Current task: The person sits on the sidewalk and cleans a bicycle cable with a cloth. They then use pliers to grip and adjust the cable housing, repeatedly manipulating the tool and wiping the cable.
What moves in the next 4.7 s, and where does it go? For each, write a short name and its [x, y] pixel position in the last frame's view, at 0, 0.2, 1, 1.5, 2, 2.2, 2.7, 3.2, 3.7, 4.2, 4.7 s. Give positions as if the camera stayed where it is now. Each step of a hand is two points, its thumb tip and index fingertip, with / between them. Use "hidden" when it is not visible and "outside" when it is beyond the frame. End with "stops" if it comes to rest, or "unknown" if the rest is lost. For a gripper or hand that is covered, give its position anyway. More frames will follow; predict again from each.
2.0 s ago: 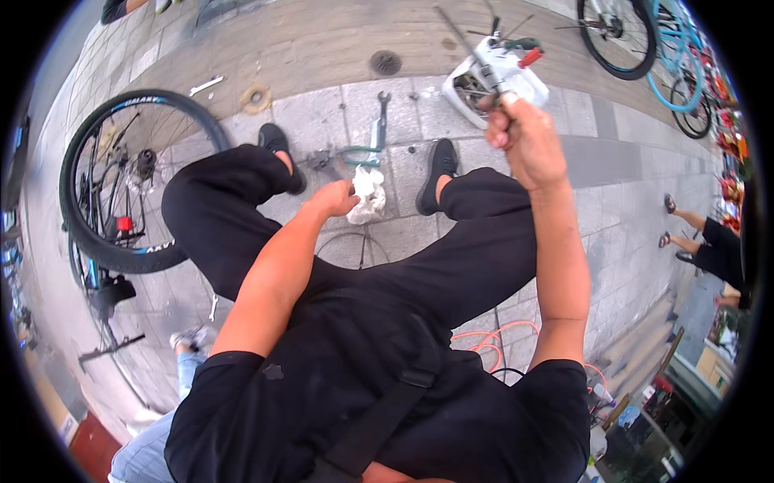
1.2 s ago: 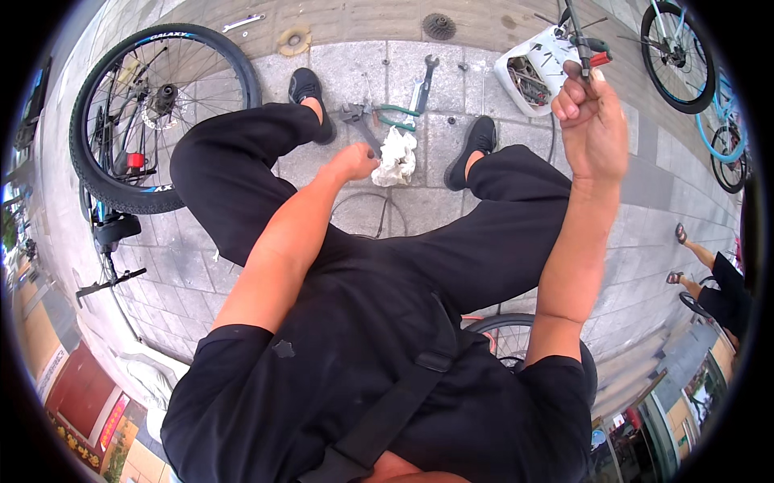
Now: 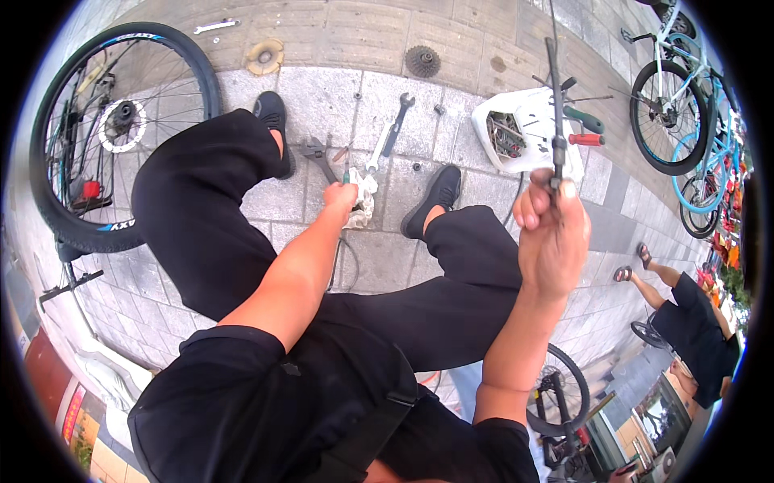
dark metal axle rod: [558, 127] [545, 114] [489, 85] [464, 73] [447, 91] [435, 94] [425, 89] [427, 108] [408, 110] [418, 103] [403, 117]
green-handled pliers: [347, 176] [349, 180] [367, 78] [392, 98] [387, 123] [384, 124] [383, 114] [370, 121] [355, 123] [367, 116] [351, 130]
left hand: [351, 188]/[347, 189] [349, 198]/[346, 192] [334, 133]/[357, 104] [344, 132]/[371, 119] [363, 155]/[359, 138] [370, 149]/[352, 139] [362, 139]/[348, 133] [363, 147]/[354, 129] [350, 135]/[345, 126] [346, 137]/[340, 129] [341, 144]/[336, 136]
right hand: [573, 184]/[537, 173] [554, 168]/[520, 163] [508, 154]/[473, 159] [492, 140]/[460, 147] [473, 159]/[449, 167] [456, 162]/[441, 171] [438, 152]/[454, 147] [456, 176]/[418, 183] [408, 184]/[403, 191] [426, 160]/[423, 161] [403, 189]/[394, 197]

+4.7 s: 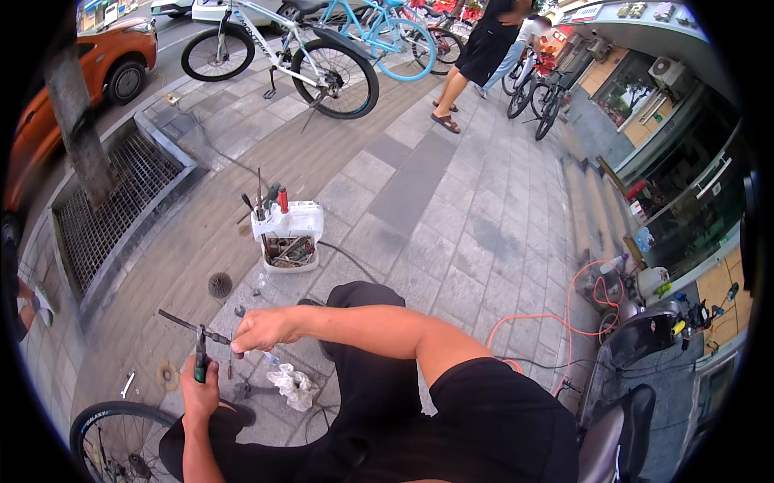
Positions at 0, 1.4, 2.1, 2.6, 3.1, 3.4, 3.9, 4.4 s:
dark metal axle rod: [201, 330] [207, 316] [201, 308] [190, 316] [196, 313] [181, 313] stops
green-handled pliers: [201, 356] [207, 343] [203, 335] [194, 341] [199, 339] [189, 338] stops
left hand: [214, 367]/[209, 367] [217, 363]/[212, 359] [216, 358]/[212, 354] [213, 355]/[208, 351] [216, 358]/[212, 356] [209, 352]/[205, 349] [207, 357]/[203, 351] [208, 351]/[203, 346]
right hand: [236, 351]/[247, 358] [237, 333]/[246, 332] [226, 321]/[235, 315] [221, 326]/[231, 345] [225, 331]/[233, 324] [213, 319]/[223, 344] [219, 329]/[232, 331] [212, 313]/[223, 334]

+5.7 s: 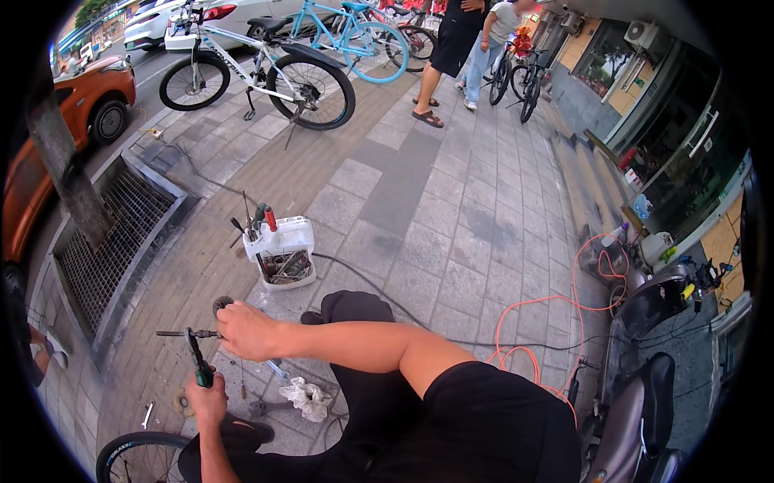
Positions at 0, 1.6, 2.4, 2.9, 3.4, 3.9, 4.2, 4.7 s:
left hand: [218, 376]/[213, 373] [213, 378]/[207, 374] [220, 368]/[209, 357] [225, 377]/[221, 368] [204, 373]/[192, 362] [218, 366]/[212, 361] [215, 362]/[210, 358] [218, 373]/[213, 370]
right hand: [219, 345]/[226, 337] [221, 349]/[232, 355] [224, 317]/[234, 341] [220, 335]/[215, 324] [213, 335]/[226, 355] [228, 334]/[241, 331] [225, 332]/[232, 356] [231, 339]/[237, 333]

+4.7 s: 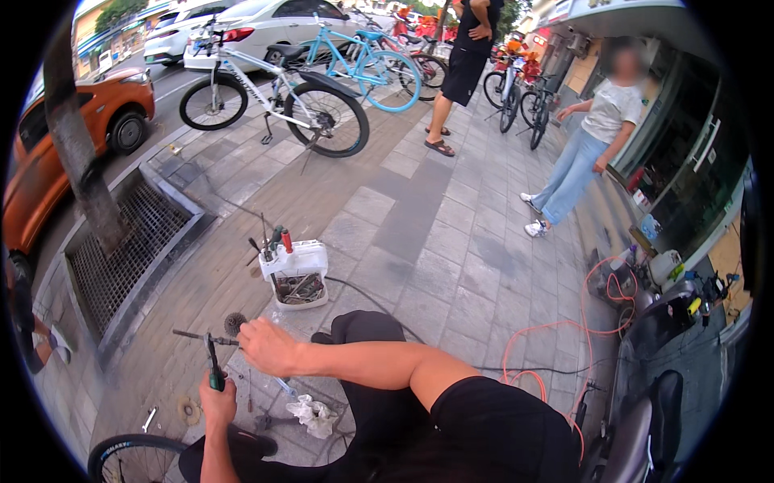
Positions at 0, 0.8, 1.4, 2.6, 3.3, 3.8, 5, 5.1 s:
dark metal axle rod: [209, 338] [212, 341] [197, 341] [189, 342] [191, 338] [203, 338] [182, 353] [185, 351]
green-handled pliers: [214, 363] [212, 368] [201, 368] [199, 369] [200, 360] [206, 356] [192, 368] [194, 366]
left hand: [228, 383]/[223, 380] [224, 383]/[221, 380] [218, 377]/[213, 372] [216, 376]/[212, 373] [218, 371]/[213, 368] [220, 375]/[215, 371] [215, 383]/[211, 379] [216, 384]/[211, 380]
right hand: [245, 351]/[251, 345] [242, 354]/[251, 350] [225, 338]/[237, 366] [222, 346]/[234, 365] [224, 337]/[235, 362] [233, 349]/[236, 335] [209, 358]/[224, 351] [211, 347]/[228, 364]

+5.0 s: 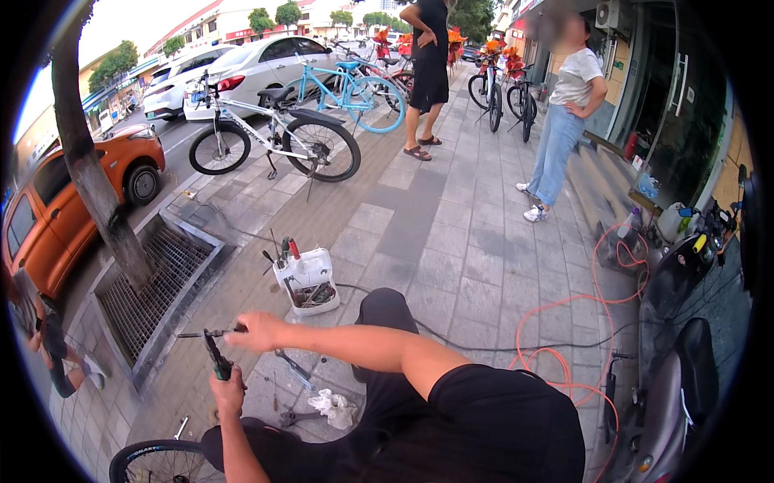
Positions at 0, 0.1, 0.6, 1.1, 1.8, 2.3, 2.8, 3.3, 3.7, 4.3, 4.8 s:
small dark axle nut: hidden hidden hidden hidden hidden hidden [228, 325] [304, 351] [314, 358] hidden hidden
small metal spacer sleeve: hidden hidden hidden hidden hidden hidden hidden [207, 332] [225, 328] [237, 325] [229, 332]
left hand: [236, 368]/[233, 366] [237, 369]/[234, 367] [235, 365]/[232, 363] [232, 368]/[228, 367] [230, 371]/[227, 369] [227, 374]/[223, 372] [231, 374]/[232, 384] [226, 373]/[223, 374] [232, 365]/[230, 367] stops
right hand: [229, 336]/[242, 333] [231, 327]/[245, 345] [227, 323]/[239, 336] [227, 332]/[238, 326] [228, 338]/[234, 325] [227, 326]/[235, 344] [234, 333]/[229, 323] [305, 360]/[308, 352] [317, 364]/[317, 356] [244, 308]/[245, 328] [233, 327]/[233, 337]

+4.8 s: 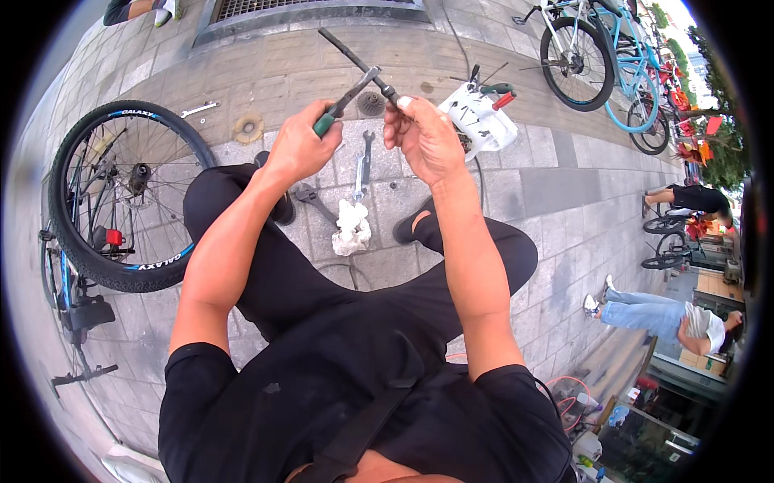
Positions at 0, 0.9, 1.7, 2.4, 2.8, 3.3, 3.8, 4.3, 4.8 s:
dark metal axle rod: [368, 71] [388, 76] [389, 87] [376, 76] [377, 72] [380, 74] [374, 68] [372, 65] [378, 69]
green-handled pliers: [341, 104] [331, 95] [357, 113] [349, 110] [351, 105] [351, 105] [345, 99] [341, 94] [348, 97]
small metal spacer sleeve: [394, 99] [396, 182] hidden hidden hidden hidden hidden hidden hidden
right hand: [409, 101]/[391, 107] [386, 188]/[394, 188] [418, 108]/[397, 116] [421, 99]/[396, 107] [418, 99]/[399, 99] [421, 90]/[398, 95] [428, 102]/[407, 93] [414, 112]/[417, 99] [430, 90]/[416, 90]

